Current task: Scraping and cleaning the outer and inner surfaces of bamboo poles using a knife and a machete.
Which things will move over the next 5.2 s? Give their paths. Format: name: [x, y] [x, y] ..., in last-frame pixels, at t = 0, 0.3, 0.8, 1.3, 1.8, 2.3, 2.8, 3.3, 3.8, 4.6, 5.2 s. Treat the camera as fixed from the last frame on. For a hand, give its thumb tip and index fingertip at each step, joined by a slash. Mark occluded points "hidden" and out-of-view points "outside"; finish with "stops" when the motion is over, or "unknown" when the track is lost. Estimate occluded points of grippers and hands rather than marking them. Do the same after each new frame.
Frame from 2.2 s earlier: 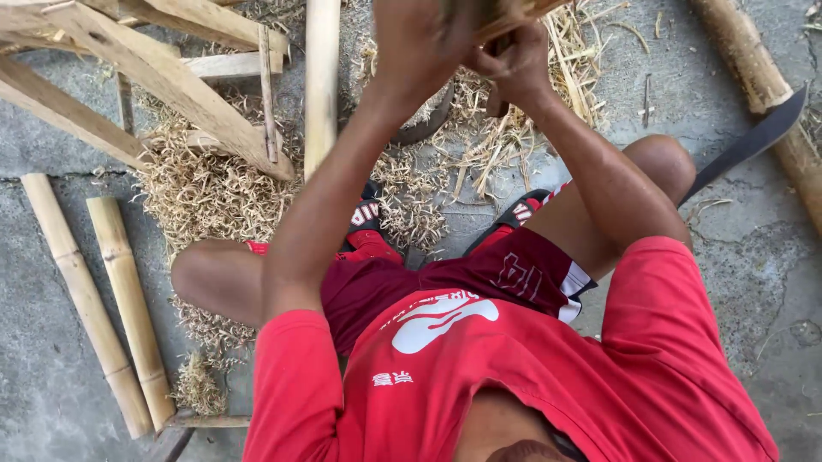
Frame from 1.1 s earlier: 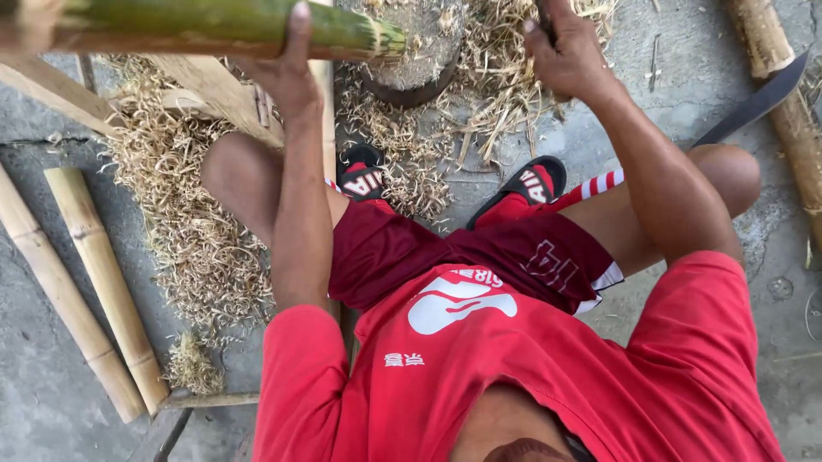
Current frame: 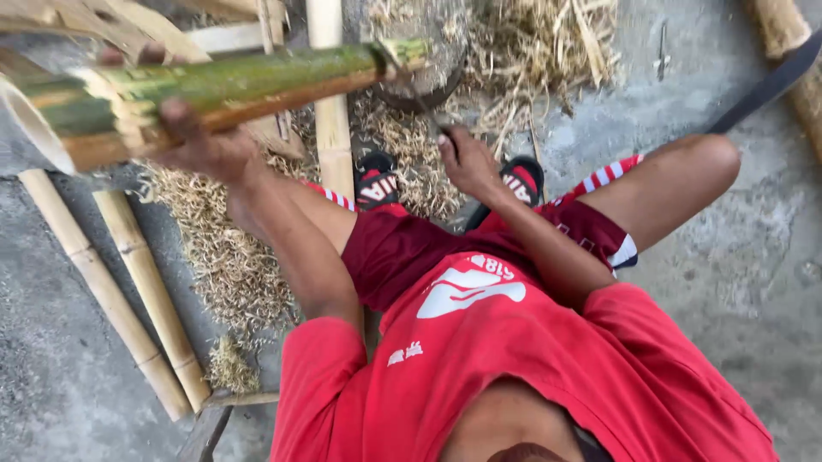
green bamboo section: [244, 90] [272, 143] [286, 161] [283, 159] [286, 154] [283, 153] [288, 159] [281, 159] [280, 160] [292, 161] [290, 159]
thin-bladed knife: [414, 92] [398, 85] [397, 86] [399, 86] [393, 101] [406, 79] [379, 98] [430, 76] [377, 106] [405, 95] [404, 99]
left hand: [169, 108]/[86, 85] [194, 191]/[102, 191] [217, 222]/[128, 230] [211, 212]/[118, 207] [226, 195]/[123, 194] [221, 199]/[124, 197] [233, 210]/[131, 206] [217, 209]/[118, 197] [224, 219]/[119, 211] [250, 229]/[142, 214] [253, 222]/[144, 208]
right hand: [441, 138]/[442, 130] [428, 123]/[428, 121] [426, 115]/[430, 122] [429, 124]/[435, 137] [424, 130]/[428, 144] [436, 111]/[441, 126] [424, 131]/[430, 140] [456, 114]/[459, 127] [426, 141]/[431, 144] [443, 127]/[445, 141] [442, 133]/[441, 142]

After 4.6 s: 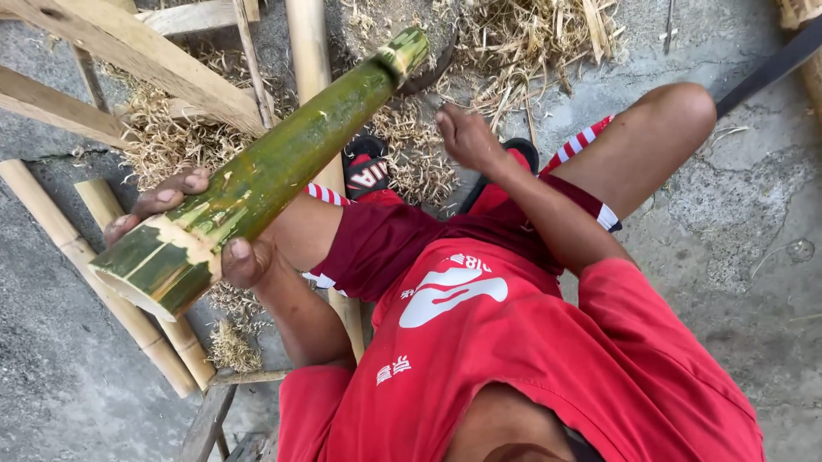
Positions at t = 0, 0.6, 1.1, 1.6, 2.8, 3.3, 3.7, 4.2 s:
green bamboo section: [280, 164] [278, 161] [281, 164] [245, 112] [272, 143] [264, 146] [255, 144] [255, 144]
thin-bladed knife: [398, 77] [397, 81] [426, 48] [425, 46] [389, 69] [430, 44] [396, 65] [430, 49]
left hand: [238, 242]/[119, 229] [241, 232]/[120, 222] [252, 231]/[132, 214] [150, 157]/[5, 190] [173, 238]/[43, 231] [164, 234]/[31, 230] [146, 228]/[15, 225] [151, 219]/[20, 227]
right hand: [439, 113]/[441, 127] [437, 118]/[437, 127] [453, 92]/[458, 98] [449, 103]/[447, 81] [427, 120]/[433, 108] [450, 96]/[459, 90] [424, 113]/[431, 94] [449, 101]/[456, 91]

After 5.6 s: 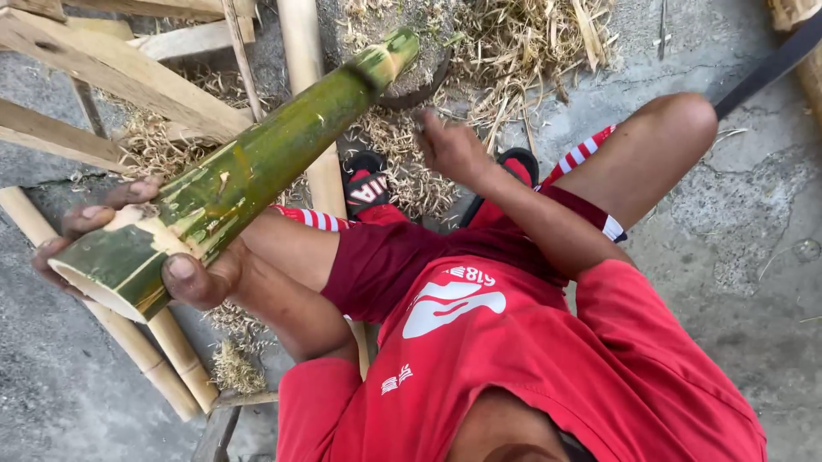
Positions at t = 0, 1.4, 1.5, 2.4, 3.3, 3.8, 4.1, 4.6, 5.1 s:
green bamboo section: [257, 164] [253, 163] [253, 172] [248, 170] [245, 128] [274, 127] [269, 150] [263, 159] [260, 157]
thin-bladed knife: [379, 90] [382, 87] [416, 64] [375, 87] [439, 67] [367, 74] [367, 95] [394, 77] [378, 92]
left hand: [174, 251]/[33, 249] [172, 261]/[30, 252] [196, 263]/[63, 249] [184, 261]/[41, 253] [112, 204]/outside [123, 203]/outside [111, 256]/[3, 235] [122, 267]/[5, 255] [113, 258]/[14, 225]
right hand: [419, 133]/[417, 116] [422, 130]/[425, 114] [441, 111]/[449, 102] [417, 126]/[423, 120] [463, 124]/[463, 102] [417, 133]/[422, 127] [415, 145]/[418, 140] [424, 124]/[432, 120] [422, 134]/[425, 135]

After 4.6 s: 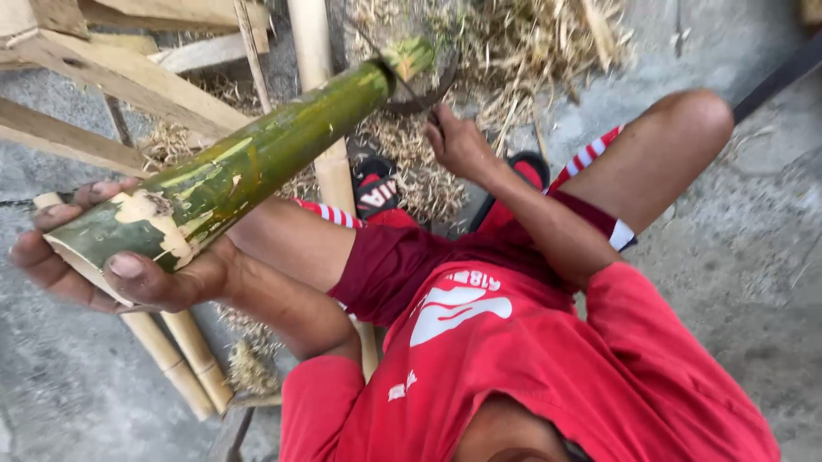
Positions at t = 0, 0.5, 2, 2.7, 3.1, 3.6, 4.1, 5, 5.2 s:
green bamboo section: [257, 157] [253, 155] [256, 140] [253, 138] [261, 140] [266, 147] [265, 153] [265, 146] [264, 154]
thin-bladed knife: [398, 77] [382, 93] [409, 68] [419, 58] [444, 57] [379, 79] [383, 85] [427, 63] [441, 58]
left hand: [117, 258]/[12, 244] [108, 249]/[21, 217] [105, 217]/[4, 201] [106, 215]/[2, 203] [121, 222]/[15, 210] [136, 243]/[30, 218] [147, 258]/[42, 233] [143, 252]/[24, 219] [152, 260]/[42, 229]
right hand: [427, 124]/[436, 120] [426, 134]/[430, 135] [433, 112]/[438, 99] [441, 108]/[452, 111] [459, 103]/[471, 103] [423, 131]/[431, 126] [424, 128]/[428, 127] [452, 107]/[455, 106] [464, 104]/[466, 112]

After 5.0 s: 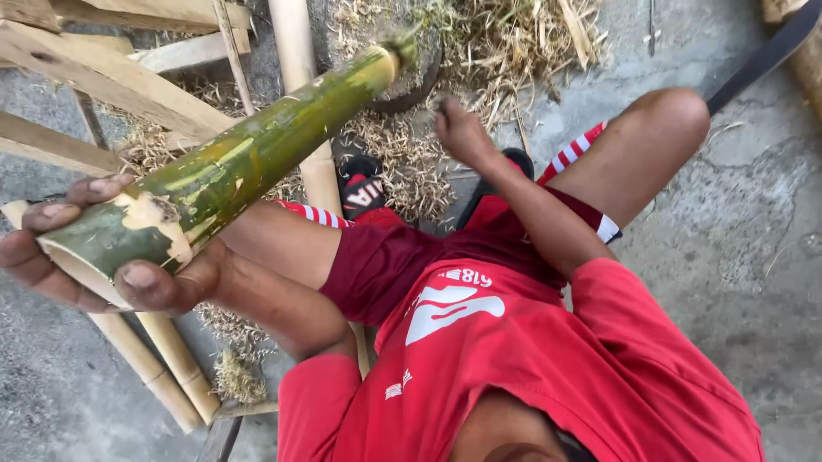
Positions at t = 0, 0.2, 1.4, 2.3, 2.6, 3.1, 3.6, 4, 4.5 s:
green bamboo section: [254, 154] [254, 161] [269, 163] [270, 166] [267, 164] [270, 157] [279, 159] [269, 160] [266, 164]
thin-bladed knife: [411, 69] [425, 64] [438, 75] [410, 69] [382, 89] [443, 64] [411, 67] [408, 63] [413, 70]
left hand: [131, 264]/[2, 234] [141, 272]/[22, 244] [171, 267]/[65, 241] [188, 271]/[75, 242] [181, 272]/[65, 241] [181, 251]/[71, 224] [202, 277]/[85, 238] [192, 266]/[74, 232] [201, 263]/[80, 227]
right hand: [438, 113]/[439, 112] [449, 110]/[451, 117] [454, 110]/[459, 117] [448, 118]/[449, 121] [430, 126]/[429, 127] [466, 102]/[474, 95] [450, 110]/[452, 116] [445, 109]/[447, 113] [450, 114]/[448, 117]

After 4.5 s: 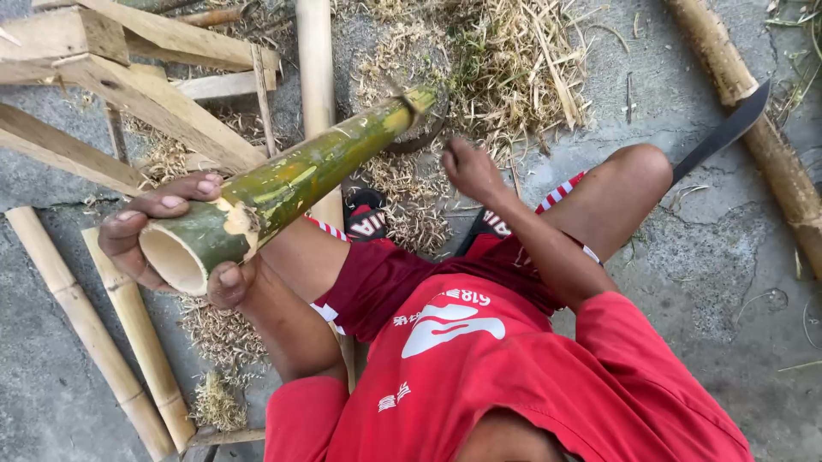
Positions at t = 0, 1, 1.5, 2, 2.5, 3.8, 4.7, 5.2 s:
green bamboo section: [302, 176] [309, 181] [305, 173] [295, 175] [293, 179] [276, 177] stops
thin-bladed knife: [417, 113] [404, 132] [452, 119] [455, 119] [454, 120] [374, 112] [419, 124] [436, 112]
left hand: [234, 262]/[125, 220] [245, 280]/[139, 228] [253, 271]/[132, 219] [214, 245]/[87, 244] [205, 246]/[107, 233] [178, 232]/[89, 225] [181, 234]/[79, 224] [183, 236]/[82, 219]
right hand: [449, 154]/[447, 156] [441, 168]/[442, 169] [464, 151]/[469, 152] [467, 158]/[471, 144] [465, 156]/[473, 148] [411, 168]/[423, 159] [426, 159]/[433, 162] [449, 152]/[460, 149]

